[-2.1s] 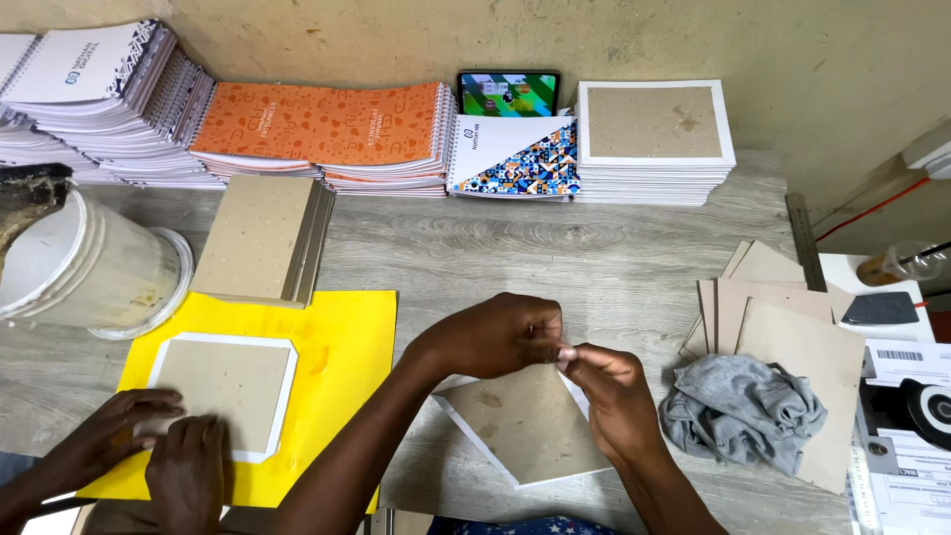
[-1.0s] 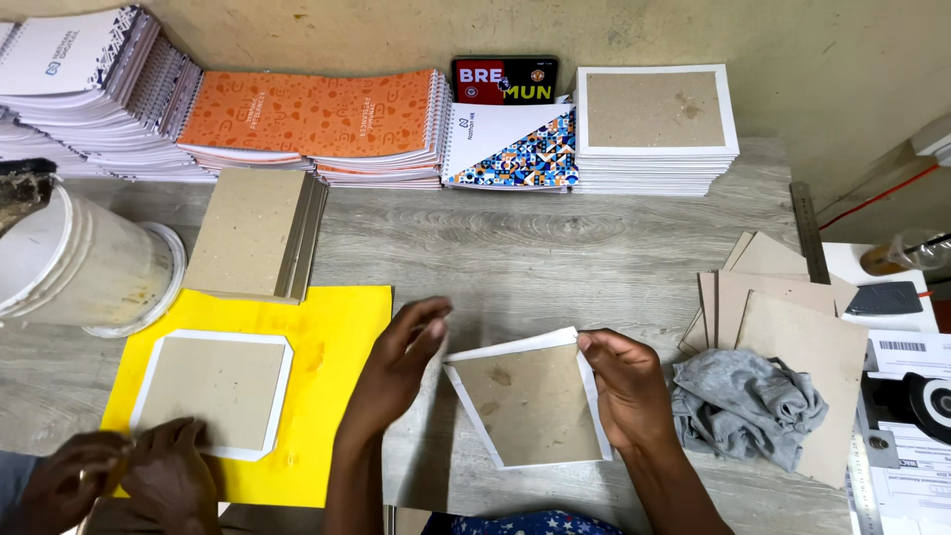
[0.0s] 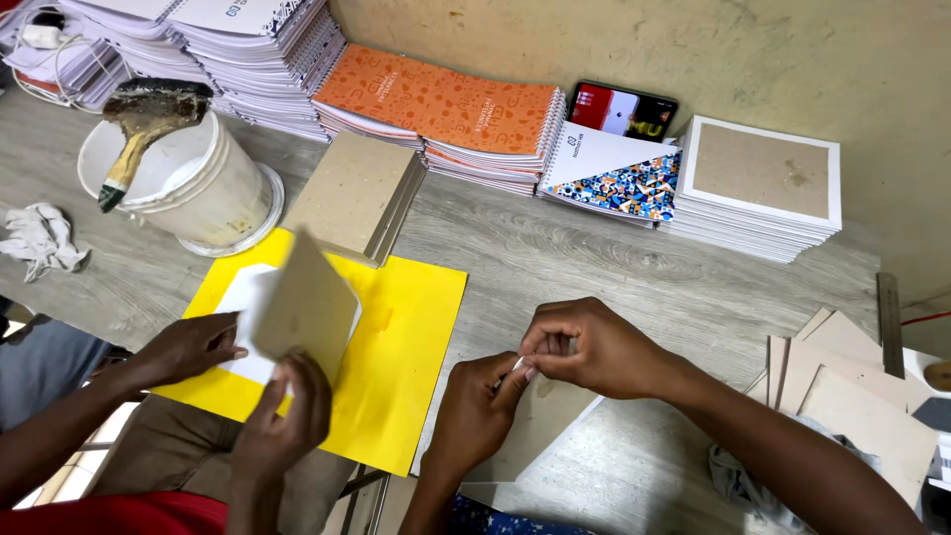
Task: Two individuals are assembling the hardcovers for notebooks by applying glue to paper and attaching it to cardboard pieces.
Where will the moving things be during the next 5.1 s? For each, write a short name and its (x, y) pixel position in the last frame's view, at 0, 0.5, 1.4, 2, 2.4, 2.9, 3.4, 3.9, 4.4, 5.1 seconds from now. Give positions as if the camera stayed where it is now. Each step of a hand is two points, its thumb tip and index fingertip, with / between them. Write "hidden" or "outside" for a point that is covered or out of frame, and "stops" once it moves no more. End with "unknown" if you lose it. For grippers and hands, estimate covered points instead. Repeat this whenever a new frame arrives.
white-bordered cardboard cover: (532, 418) (537, 429) (535, 424) (538, 415) (532, 414) (528, 397) (531, 401) (554, 397) (557, 394) (555, 407)
left hand: (533, 365)/(523, 391) (545, 371)/(522, 396) (523, 351)/(540, 363) (516, 348)/(541, 361) (497, 344)/(506, 363) (457, 323)/(487, 324) (471, 324)/(492, 324) (493, 325)/(499, 324) (499, 348)/(505, 331) (557, 370)/(564, 345)
right hand: (521, 364)/(523, 365) (549, 366)/(547, 372) (532, 352)/(541, 355) (537, 347)/(540, 350) (567, 331)/(557, 326) (597, 340)/(582, 342) (591, 336)/(587, 339) (585, 319)/(579, 317) (595, 325)/(583, 319) (605, 361)/(592, 350)

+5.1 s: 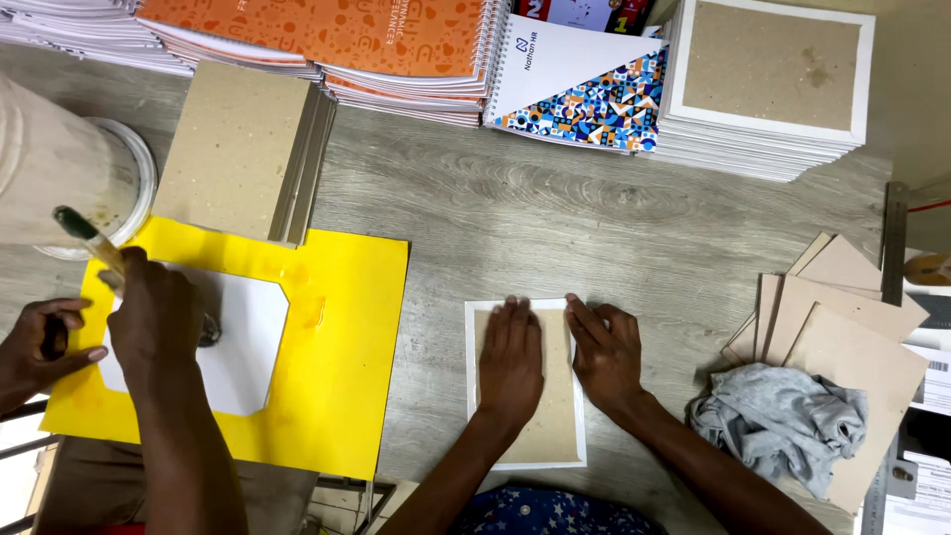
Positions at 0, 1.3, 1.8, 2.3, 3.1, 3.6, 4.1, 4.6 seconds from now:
grey cloth rag: (779, 424) (679, 320) (648, 307) (655, 299) (582, 278) (577, 283) (605, 267) (657, 261)
left hand: (526, 341)/(531, 313) (550, 345)/(528, 310) (555, 359)/(516, 307) (525, 344)/(493, 312) (506, 346)/(488, 319) (511, 345)/(492, 324) (506, 338)/(485, 319) (509, 336)/(486, 318)
right hand: (579, 325)/(564, 313) (610, 290)/(611, 287) (563, 297)/(558, 284) (564, 255)/(557, 249) (509, 309)/(504, 313) (484, 305)/(485, 308) (525, 299)/(523, 300) (588, 300)/(586, 293)

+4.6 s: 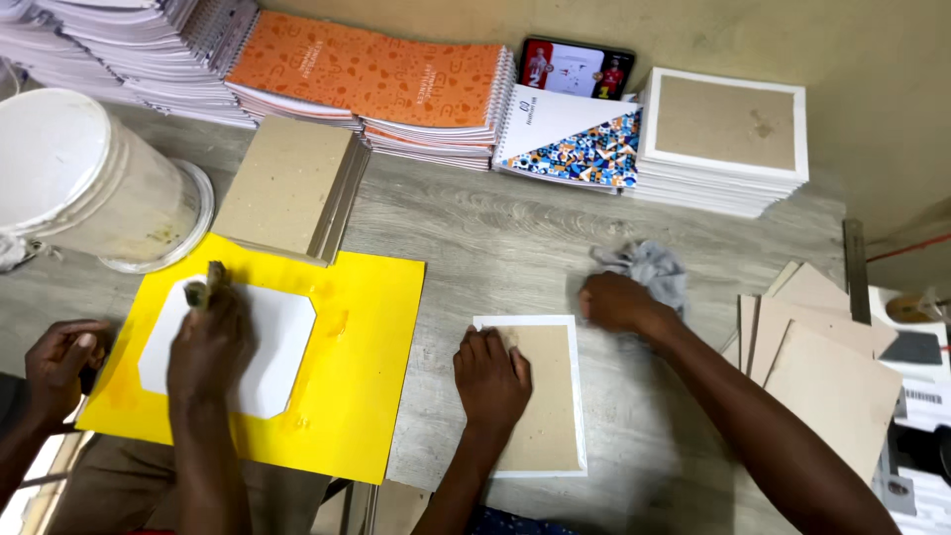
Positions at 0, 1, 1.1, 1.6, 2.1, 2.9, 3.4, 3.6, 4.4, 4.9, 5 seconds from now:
white-bordered cardboard cover: (529, 395) (505, 349) (498, 323) (530, 370) (569, 409) (563, 430) (568, 415) (571, 410) (527, 423) stops
grey cloth rag: (643, 282) (693, 346) stops
left hand: (515, 353)/(494, 337) (470, 363)/(474, 349) (477, 363)/(474, 349) (555, 428)/(569, 399) (608, 354)/(619, 362) (617, 383)/(607, 384) (591, 358)/(593, 372) (529, 351)/(544, 339) (518, 374)/(521, 381) (523, 375)/(509, 398) (526, 378)/(516, 399)
right hand: (587, 326)/(585, 321) (640, 409)/(653, 384) (571, 425)/(576, 397) (603, 358)/(603, 391) (611, 366)/(606, 402) (611, 380)/(606, 408) (607, 376)/(615, 414) (632, 370)/(653, 414) (503, 381)/(502, 367) (516, 373)/(519, 382) (522, 374)/(523, 383)

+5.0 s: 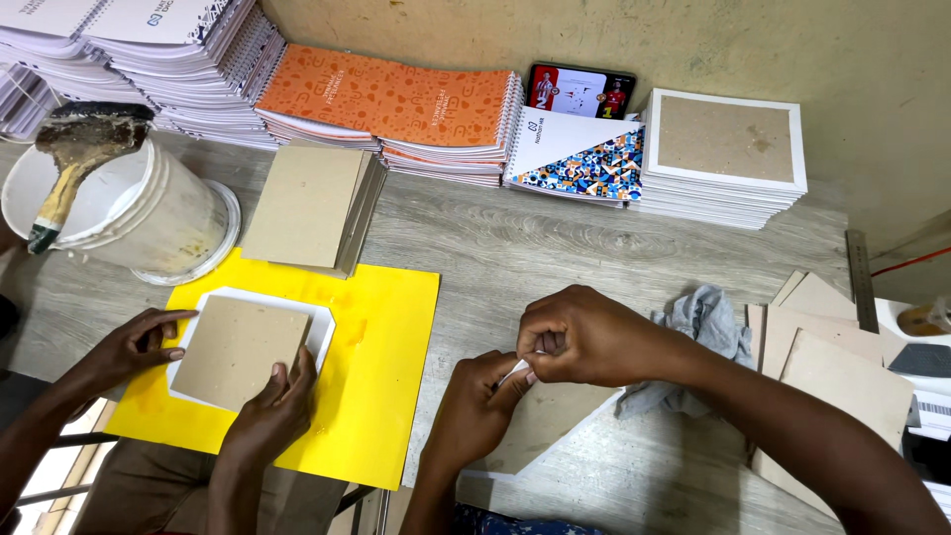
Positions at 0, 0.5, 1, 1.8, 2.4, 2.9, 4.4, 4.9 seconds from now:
white-bordered cardboard cover: (541, 416) (534, 428) (538, 410) (519, 430) (509, 436) stops
grey cloth rag: (695, 339) (695, 339) (695, 339) (695, 339) (695, 339) (693, 339) (618, 344) (570, 338)
left hand: (537, 369)/(526, 390) (526, 373)/(529, 388) (496, 342)/(481, 376) (466, 355)/(486, 362) (493, 395)/(508, 361) (519, 403)/(523, 364) (502, 400)/(465, 369) (496, 395)/(466, 374)
right hand: (533, 364)/(533, 372) (515, 375)/(522, 367) (542, 342)/(520, 319) (571, 367)/(560, 367) (525, 406)/(542, 365) (639, 408)/(633, 381) (544, 366)/(547, 374) (479, 360)/(469, 367)

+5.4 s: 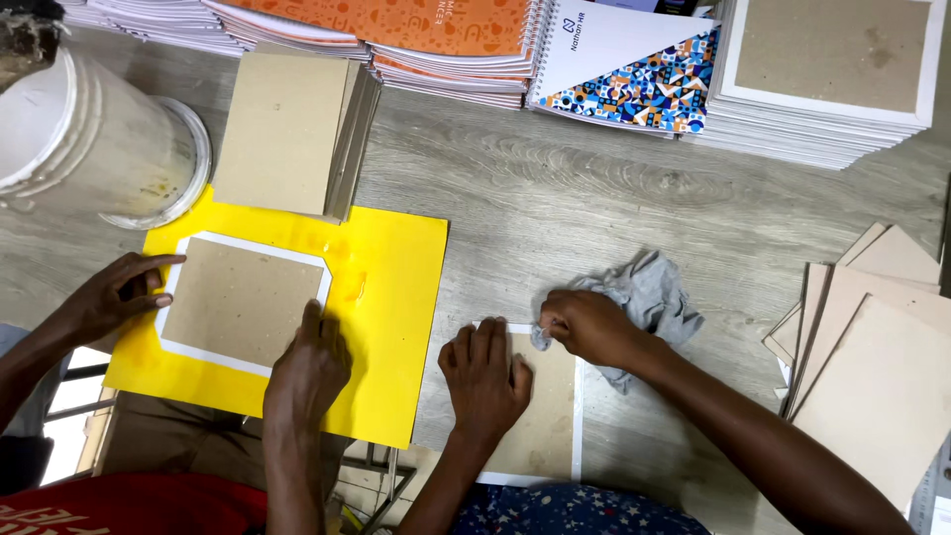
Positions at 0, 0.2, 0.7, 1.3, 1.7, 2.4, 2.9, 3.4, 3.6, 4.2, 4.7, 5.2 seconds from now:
white-bordered cardboard cover: (528, 404) (525, 403) (530, 406) (527, 406) (527, 403) (529, 410) (530, 398) (562, 373) (597, 348) (931, 44) (838, 34) (837, 31)
grey cloth rag: (636, 308) (652, 313) (617, 306) (735, 387) (691, 363) (683, 399) (688, 392) stops
left hand: (516, 355)/(504, 317) (516, 353)/(503, 320) (502, 359)/(498, 339) (473, 431)/(455, 390) (547, 429)/(506, 367) (538, 428)/(500, 368) (340, 397)/(334, 386) (463, 408)/(465, 431) (494, 391)/(496, 430) (534, 367)/(555, 375) (521, 368)/(527, 389) (546, 340)/(556, 346)
right hand: (550, 331)/(552, 335) (577, 331)/(577, 337) (497, 321)/(501, 323) (633, 395)/(629, 382) (576, 364)/(582, 375) (588, 462)/(585, 473) (699, 492)/(663, 470) (632, 445)/(629, 397) (626, 461)/(628, 386) (940, 190)/(921, 170) (920, 115)/(933, 69) (849, 106)/(902, 82)

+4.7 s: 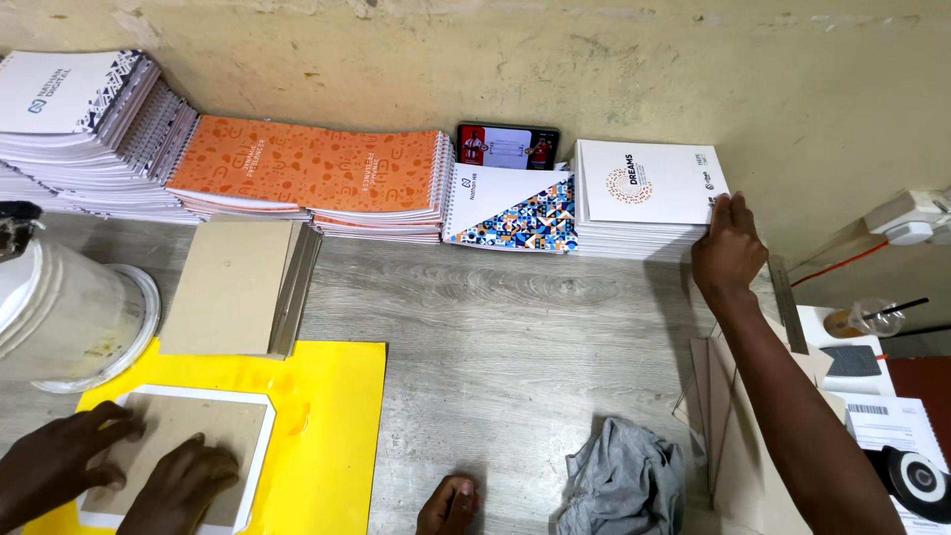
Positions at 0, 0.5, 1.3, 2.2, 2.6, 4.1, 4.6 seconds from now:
grey cloth rag: (624, 479) (624, 479) (624, 479) (602, 497) (609, 524) (786, 525) (786, 525)
cardboard cover with clipped-corner paper: (178, 458) (178, 458) (178, 458) (178, 458) (178, 458) (178, 458) (448, 369)
left hand: (467, 484)/(476, 506) (483, 450)/(496, 455) (619, 225)/(579, 190) (536, 487)/(554, 466) (410, 498)/(427, 496) (84, 465)/(102, 457) outside
right hand: (723, 231)/(718, 202) (670, 231)/(700, 212) (738, 197)/(721, 198) (628, 458)/(627, 428) (613, 527)/(599, 501) (648, 451)/(641, 430) (530, 464)/(536, 436)

